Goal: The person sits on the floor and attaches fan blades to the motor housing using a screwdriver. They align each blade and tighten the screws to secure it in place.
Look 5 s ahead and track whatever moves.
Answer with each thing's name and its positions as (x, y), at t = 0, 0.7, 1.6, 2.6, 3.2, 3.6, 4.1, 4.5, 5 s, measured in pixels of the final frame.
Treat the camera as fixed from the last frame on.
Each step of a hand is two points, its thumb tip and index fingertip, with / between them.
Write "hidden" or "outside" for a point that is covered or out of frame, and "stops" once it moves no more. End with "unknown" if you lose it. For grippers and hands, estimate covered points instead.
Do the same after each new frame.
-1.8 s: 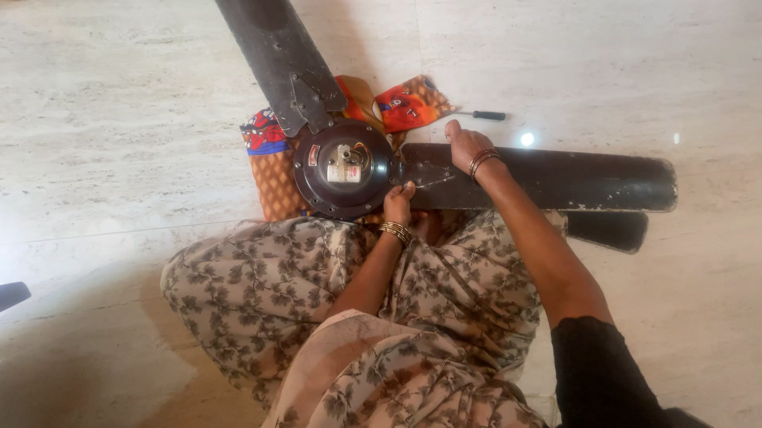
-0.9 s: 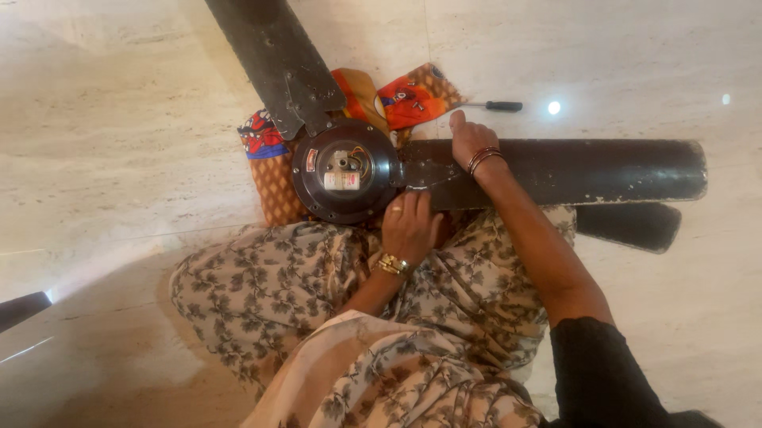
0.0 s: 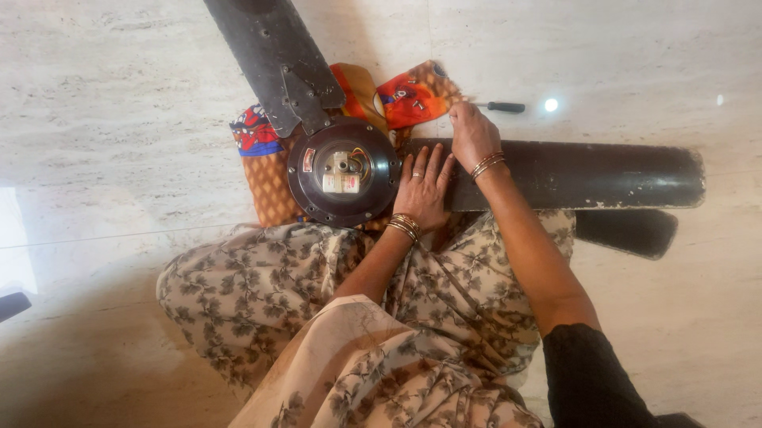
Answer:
black-handled screwdriver: (495, 106) (495, 106) (495, 106) (495, 106) (495, 106) (492, 110) (489, 105) (427, 162) (416, 169)
left hand: (450, 211)/(449, 151) (457, 201)/(453, 153) (459, 199)/(453, 154) (461, 200)/(455, 154) (463, 202)/(455, 156) (455, 212)/(453, 155) (453, 209)/(452, 154) (465, 212)/(449, 159) (464, 208)/(450, 157)
right hand: (452, 117)/(456, 115) (399, 161)/(400, 155) (408, 164)/(409, 164) (409, 166)/(408, 162) (403, 166)/(408, 161) (486, 112)/(489, 104) (486, 113)/(485, 104) (431, 162)/(432, 156) (426, 165)/(424, 159)

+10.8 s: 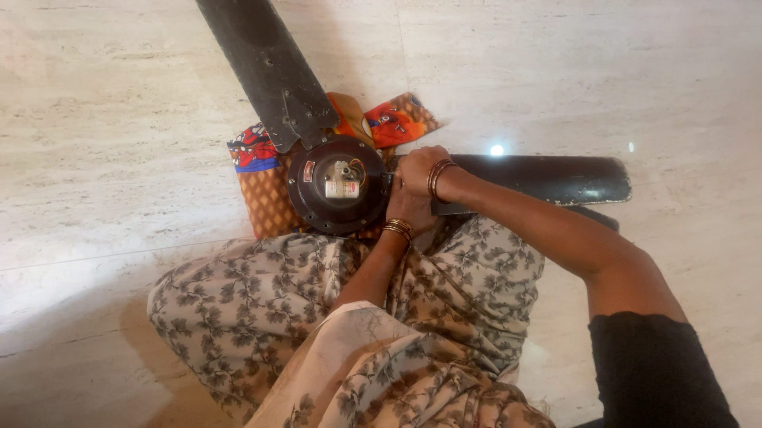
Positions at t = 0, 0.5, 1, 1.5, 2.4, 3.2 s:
left hand: (441, 206)/(439, 172) (439, 209)/(428, 170) (437, 210)/(436, 178) (446, 200)/(441, 184) (446, 217)/(438, 187) (453, 220)/(444, 181)

